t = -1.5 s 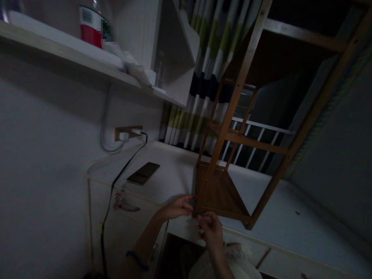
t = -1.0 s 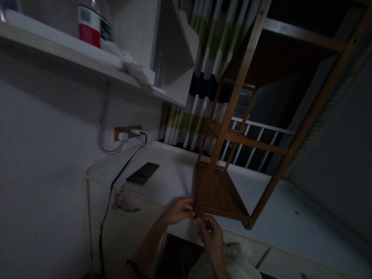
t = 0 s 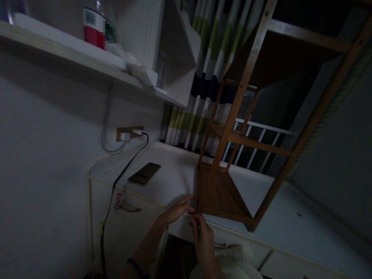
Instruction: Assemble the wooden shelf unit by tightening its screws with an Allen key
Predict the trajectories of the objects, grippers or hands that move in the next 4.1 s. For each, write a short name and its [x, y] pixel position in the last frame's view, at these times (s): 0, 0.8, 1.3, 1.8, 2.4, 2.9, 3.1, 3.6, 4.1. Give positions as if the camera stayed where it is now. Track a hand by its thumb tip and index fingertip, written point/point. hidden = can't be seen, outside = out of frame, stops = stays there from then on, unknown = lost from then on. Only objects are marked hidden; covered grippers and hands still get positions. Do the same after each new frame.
small metal Allen key: [191, 216] [189, 215] [195, 212] [198, 217] [198, 218] [195, 218] [195, 217] [191, 216] [189, 213]
left hand: [191, 209]/[197, 198] [189, 206]/[196, 199] [190, 199]/[197, 199] [194, 217]/[197, 203] [193, 215]/[196, 202] [193, 218]/[194, 206] [192, 217]/[194, 206] [188, 217]/[190, 202] [180, 210]/[184, 203]
right hand: [195, 223]/[191, 220] [197, 222]/[191, 215] [198, 216]/[195, 215] [198, 216]/[203, 217] [200, 219]/[202, 224] [199, 220]/[199, 220] [198, 219]/[198, 219] [198, 222]/[194, 216] [199, 219]/[193, 217]

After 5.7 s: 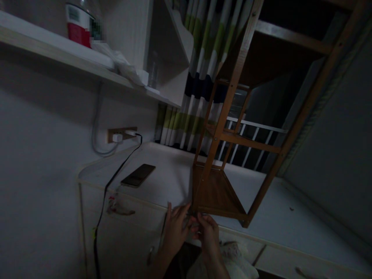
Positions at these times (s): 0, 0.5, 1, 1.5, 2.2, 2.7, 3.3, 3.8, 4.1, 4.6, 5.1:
right hand: [200, 212]/[201, 220] [202, 213]/[194, 220] [201, 222]/[203, 219] [206, 229]/[201, 224] [197, 227]/[195, 226] [196, 225]/[193, 226] [205, 237]/[195, 233] [198, 228]/[192, 221] [193, 229]/[192, 223] [192, 230]/[192, 225] [194, 229]/[195, 225]

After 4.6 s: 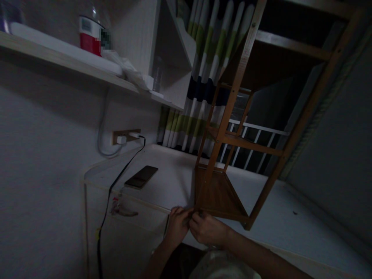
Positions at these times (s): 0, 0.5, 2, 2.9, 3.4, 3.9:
left hand: [186, 220]/[196, 209] [188, 219]/[195, 207] [188, 219]/[194, 209] [191, 215]/[193, 209] stops
right hand: [194, 232]/[194, 227] [197, 231]/[197, 227] [196, 230]/[195, 224] [197, 224]/[193, 225] stops

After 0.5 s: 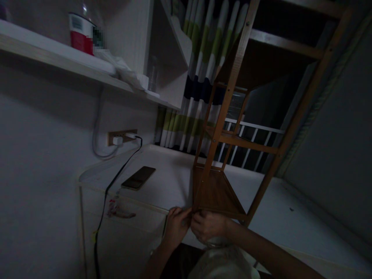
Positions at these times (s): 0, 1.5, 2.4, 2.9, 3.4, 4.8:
right hand: [195, 231]/[195, 227] [194, 230]/[193, 224] [195, 224]/[191, 224] [195, 223]/[192, 219] [197, 222]/[193, 223] unknown

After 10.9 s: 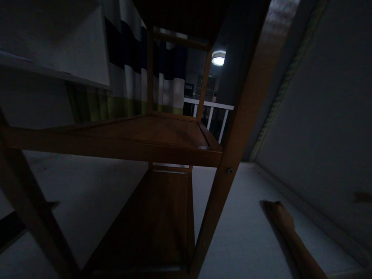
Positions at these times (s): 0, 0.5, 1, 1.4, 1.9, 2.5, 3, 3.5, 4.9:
small dark screw: [265, 202] [257, 201] [222, 278] outside outside outside outside outside outside
right hand: [266, 204]/[265, 204] [261, 208]/[259, 203] outside outside outside outside outside outside outside

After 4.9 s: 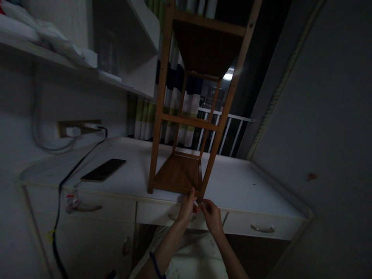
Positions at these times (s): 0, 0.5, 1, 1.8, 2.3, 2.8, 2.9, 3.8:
small metal Allen key: [201, 205] [201, 205] [212, 209] [205, 223] [207, 208] stops
small dark screw: [198, 203] [197, 203] [199, 208] [202, 218] [200, 206] [202, 205] stops
left hand: [193, 188]/[198, 198] [194, 189]/[198, 198] [195, 205]/[193, 204] [202, 214]/[203, 217] [198, 206]/[200, 206] [199, 205]/[202, 205] [199, 204]/[201, 205] [202, 203]/[204, 208]
right hand: [202, 203]/[200, 201] [201, 205]/[201, 202] [217, 214]/[216, 206] [207, 221]/[202, 220] [212, 211]/[209, 213] [210, 209]/[207, 210] stops

